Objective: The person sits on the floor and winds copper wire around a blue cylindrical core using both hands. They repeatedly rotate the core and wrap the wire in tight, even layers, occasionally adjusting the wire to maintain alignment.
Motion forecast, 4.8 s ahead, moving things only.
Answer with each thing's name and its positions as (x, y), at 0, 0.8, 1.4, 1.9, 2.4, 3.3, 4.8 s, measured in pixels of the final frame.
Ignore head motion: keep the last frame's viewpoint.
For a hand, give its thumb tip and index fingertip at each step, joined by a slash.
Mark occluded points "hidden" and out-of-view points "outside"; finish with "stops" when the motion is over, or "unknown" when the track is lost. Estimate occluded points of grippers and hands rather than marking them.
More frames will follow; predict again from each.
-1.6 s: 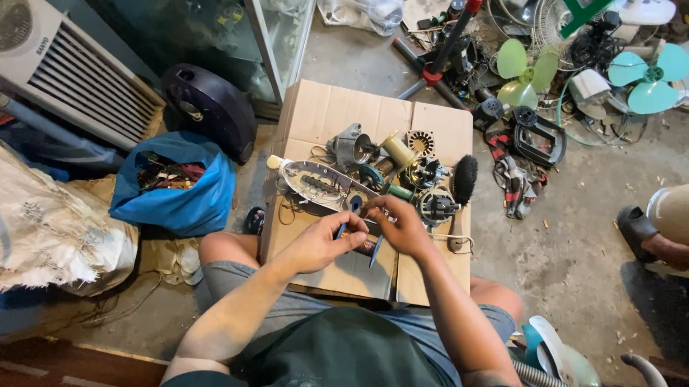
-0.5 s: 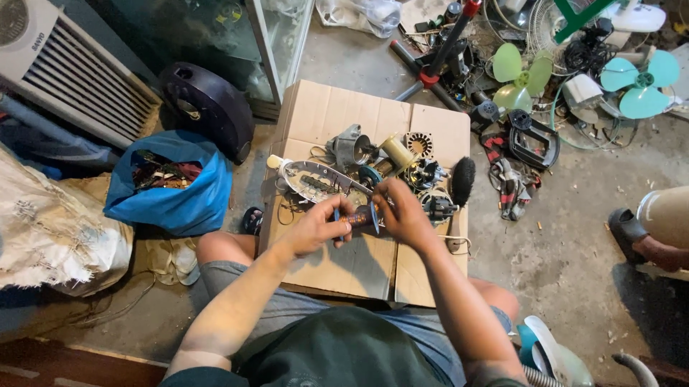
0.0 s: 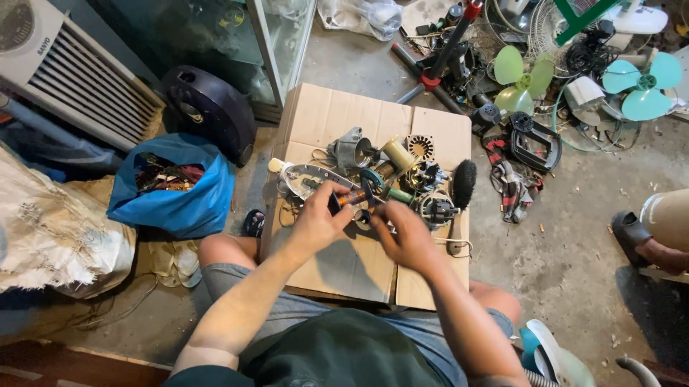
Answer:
blue spool with copper wire: (351, 198) (362, 236) (364, 240) (359, 218) (352, 213) stops
left hand: (350, 210)/(349, 193) (351, 243)/(359, 228) (353, 247)/(360, 235) (349, 218)/(356, 208) (339, 216)/(349, 203) stops
right hand: (372, 222)/(374, 219) (381, 217)/(378, 220) (380, 217)/(382, 221) (379, 214)/(374, 216) (385, 201)/(380, 207) (373, 220)/(382, 217) (381, 210)/(377, 209)

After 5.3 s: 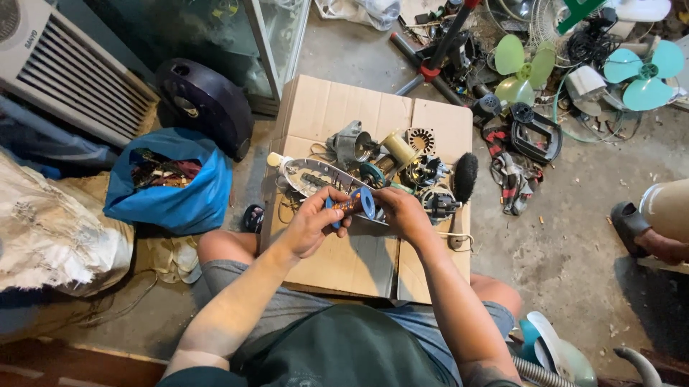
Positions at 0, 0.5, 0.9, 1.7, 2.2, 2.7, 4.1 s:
blue spool with copper wire: (351, 206) (355, 207) (360, 210) (361, 206) (358, 209) (343, 187) (364, 225)
left hand: (341, 212)/(347, 199) (345, 215)/(349, 201) (352, 218)/(355, 203) (354, 214)/(357, 198) (347, 214)/(354, 201) (334, 191)/(332, 177) (355, 210)/(366, 200)
right hand: (378, 201)/(370, 196) (378, 206)/(375, 204) (382, 215)/(378, 208) (368, 217)/(370, 212) (381, 217)/(377, 223) (376, 220)/(375, 228) (383, 218)/(377, 218)

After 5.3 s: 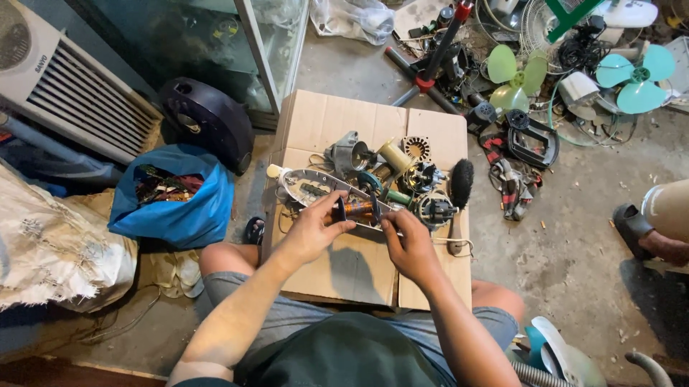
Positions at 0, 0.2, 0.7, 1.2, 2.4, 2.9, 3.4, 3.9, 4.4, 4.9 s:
blue spool with copper wire: (358, 209) (362, 207) (347, 202) (359, 212) (359, 222) (366, 228) (366, 237) (362, 217) (359, 213) (356, 204)
left hand: (358, 228)/(349, 192) (354, 222)/(351, 197) (330, 202)/(339, 197) (346, 212)/(353, 205) (355, 237)/(351, 217) (366, 246)/(361, 224) (365, 250)/(362, 226) (364, 234)/(355, 218) (362, 228)/(351, 209) (357, 218)/(345, 198)
right hand: (382, 222)/(379, 222) (378, 235)/(373, 233) (380, 240)/(382, 252) (379, 247)/(380, 260) (390, 229)/(392, 232) (399, 222)/(400, 227) (393, 222)/(400, 234) (395, 218)/(397, 224) (395, 225)/(397, 233) (388, 233)/(386, 242)

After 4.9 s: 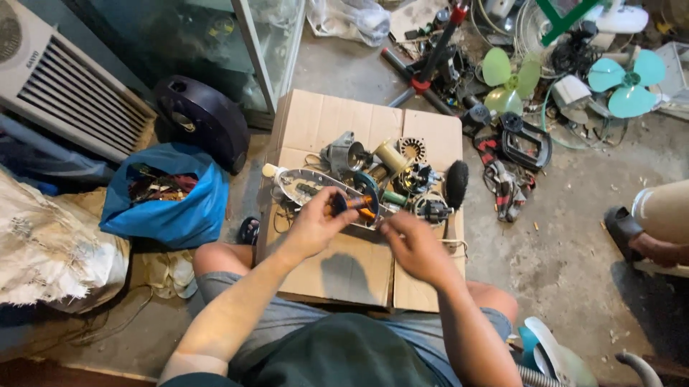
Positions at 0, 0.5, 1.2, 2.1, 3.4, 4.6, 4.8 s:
blue spool with copper wire: (355, 202) (357, 201) (373, 249) (371, 237) (356, 198) (371, 261) (356, 203)
left hand: (356, 216)/(344, 196) (355, 210)/(349, 194) (360, 244)/(370, 232) (353, 227)/(368, 221) (358, 216)/(349, 187) (357, 259)/(364, 241) (358, 212)/(347, 196)
right hand: (387, 231)/(385, 240) (380, 244)/(376, 247) (394, 220)/(396, 228) (389, 250)/(390, 257) (373, 237)/(365, 233) (390, 224)/(389, 224) (384, 241)/(377, 240)

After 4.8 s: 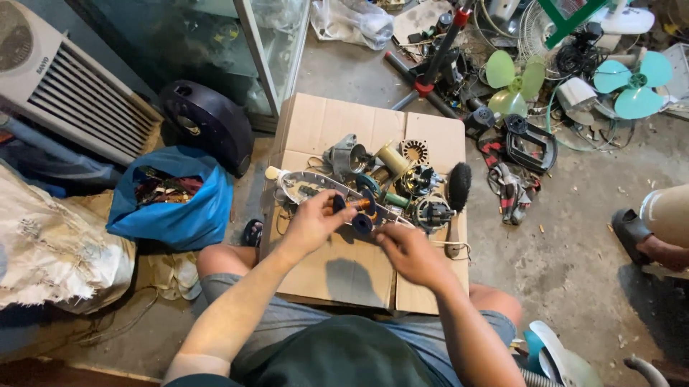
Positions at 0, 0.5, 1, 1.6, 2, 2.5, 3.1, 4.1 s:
blue spool with copper wire: (354, 204) (348, 197) (352, 207) (355, 201) (365, 249) (348, 204) (356, 215) (362, 221)
left hand: (356, 213)/(345, 198) (350, 206)/(340, 194) (346, 209)/(342, 199) (346, 204)/(347, 193) (353, 241)/(359, 234) (325, 193)/(340, 199) (337, 201)/(347, 201) (348, 225)/(352, 212)
right hand: (382, 242)/(375, 241) (380, 230)/(374, 230) (374, 235)/(377, 240) (373, 235)/(370, 239) (384, 201)/(378, 200) (384, 241)/(381, 244) (380, 231)/(378, 235) (385, 223)/(376, 224)

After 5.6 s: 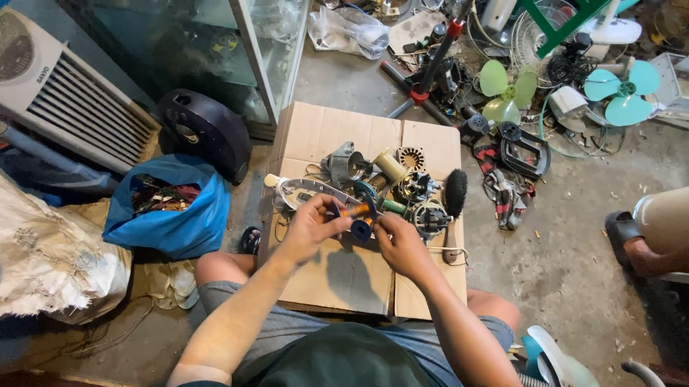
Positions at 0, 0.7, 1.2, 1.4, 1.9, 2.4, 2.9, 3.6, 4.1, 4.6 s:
blue spool with copper wire: (354, 212) (365, 231) (362, 234) (349, 210) (349, 217) (350, 212) (347, 210) (366, 241) (366, 242) (363, 230)
left hand: (352, 222)/(343, 206) (356, 253)/(354, 226) (356, 252)/(354, 225) (352, 229)/(342, 202) (350, 236)/(341, 211) (351, 232)/(342, 206) (348, 225)/(340, 201) (353, 244)/(356, 228) (356, 250)/(356, 233) (355, 237)/(354, 222)
right hand: (376, 228)/(374, 232) (390, 206)/(386, 210) (390, 209)/(385, 211) (382, 235)/(377, 236) (381, 238)/(380, 242) (374, 234)/(370, 236) (378, 238)/(372, 237) (376, 222)/(374, 226) (379, 216)/(377, 220) (380, 210)/(378, 215)

